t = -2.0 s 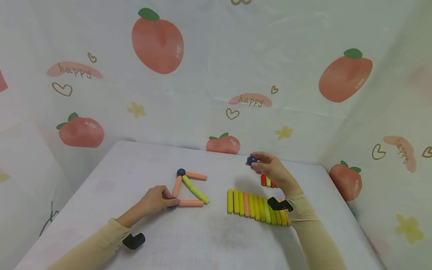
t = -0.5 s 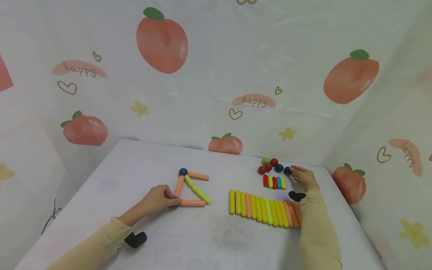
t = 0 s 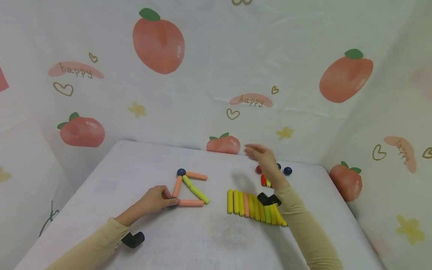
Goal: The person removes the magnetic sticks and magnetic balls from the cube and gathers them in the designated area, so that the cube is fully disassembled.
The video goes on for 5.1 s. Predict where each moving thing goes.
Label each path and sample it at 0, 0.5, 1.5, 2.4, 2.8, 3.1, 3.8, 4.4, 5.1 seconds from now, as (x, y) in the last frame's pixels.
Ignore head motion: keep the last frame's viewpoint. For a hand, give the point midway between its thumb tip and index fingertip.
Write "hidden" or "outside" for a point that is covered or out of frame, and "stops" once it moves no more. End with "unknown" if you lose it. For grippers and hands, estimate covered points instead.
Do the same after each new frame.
long peach magnetic stick: (191, 203) (189, 203) (202, 200) (224, 198) (225, 200) stops
long lime magnetic stick: (200, 195) (200, 195) (200, 195) (200, 195) (200, 195) (200, 195) (199, 197) (201, 193) (278, 180)
right hand: (245, 151) (179, 203) (195, 190) (219, 187) (221, 189) (222, 190) (189, 190) (194, 185) (275, 171)

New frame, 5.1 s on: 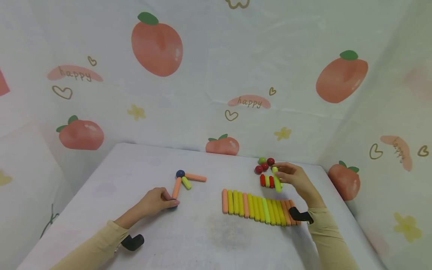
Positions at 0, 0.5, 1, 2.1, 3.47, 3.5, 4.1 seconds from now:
long lime magnetic stick: (277, 180) (301, 207) (299, 211) hidden (300, 211) stops
right hand: (273, 171) (296, 199) (294, 202) (258, 179) (184, 175) stops

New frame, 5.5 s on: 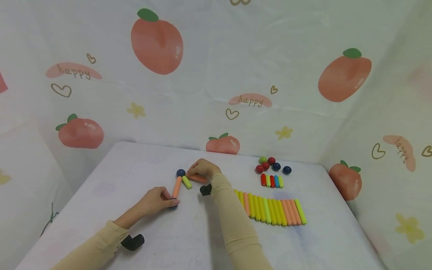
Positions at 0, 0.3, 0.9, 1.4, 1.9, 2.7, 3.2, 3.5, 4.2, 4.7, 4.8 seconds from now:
long peach magnetic stick: (197, 178) (197, 178) (198, 179) (197, 178) (195, 184) (217, 187) (220, 197) stops
right hand: (184, 176) (185, 176) (185, 175) (185, 172) (188, 175) (213, 178) (217, 185) stops

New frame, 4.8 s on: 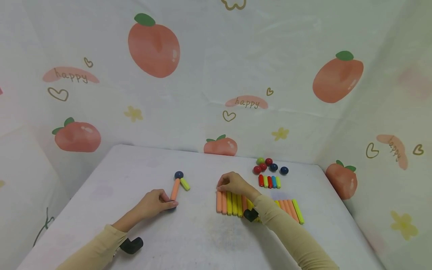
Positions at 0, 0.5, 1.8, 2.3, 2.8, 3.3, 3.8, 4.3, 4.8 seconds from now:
short lime magnetic stick: (185, 184) (185, 184) (186, 184) (186, 184) (214, 167) (264, 167) (284, 178) (283, 183) (282, 182)
right hand: (215, 189) (189, 181) (182, 182) (181, 182) (209, 162) (261, 164) (282, 175) (281, 179) (280, 180)

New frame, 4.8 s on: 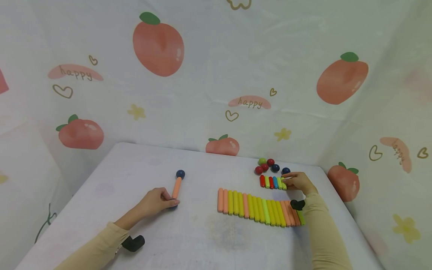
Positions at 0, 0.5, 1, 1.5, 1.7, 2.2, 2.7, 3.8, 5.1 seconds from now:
dark blue magnetic ball: (180, 174) (180, 174) (180, 174) (180, 173) (180, 173) (181, 171) (183, 166) (291, 159) (281, 166)
right hand: (282, 180) (282, 176) (210, 167) (177, 172) (176, 173) (176, 171) (180, 165) (290, 157) (282, 164)

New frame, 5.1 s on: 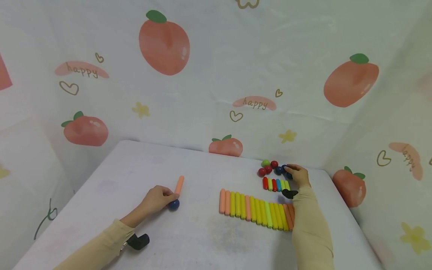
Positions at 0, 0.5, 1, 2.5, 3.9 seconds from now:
long peach magnetic stick: (179, 186) (179, 186) (179, 185) (186, 180) (217, 199)
dark blue magnetic ball: (173, 204) (173, 204) (173, 205) (189, 206) (304, 167)
left hand: (173, 200) (173, 200) (174, 198) (185, 188) (215, 201)
right hand: (286, 166) (285, 148) (182, 207) (188, 209) (304, 167)

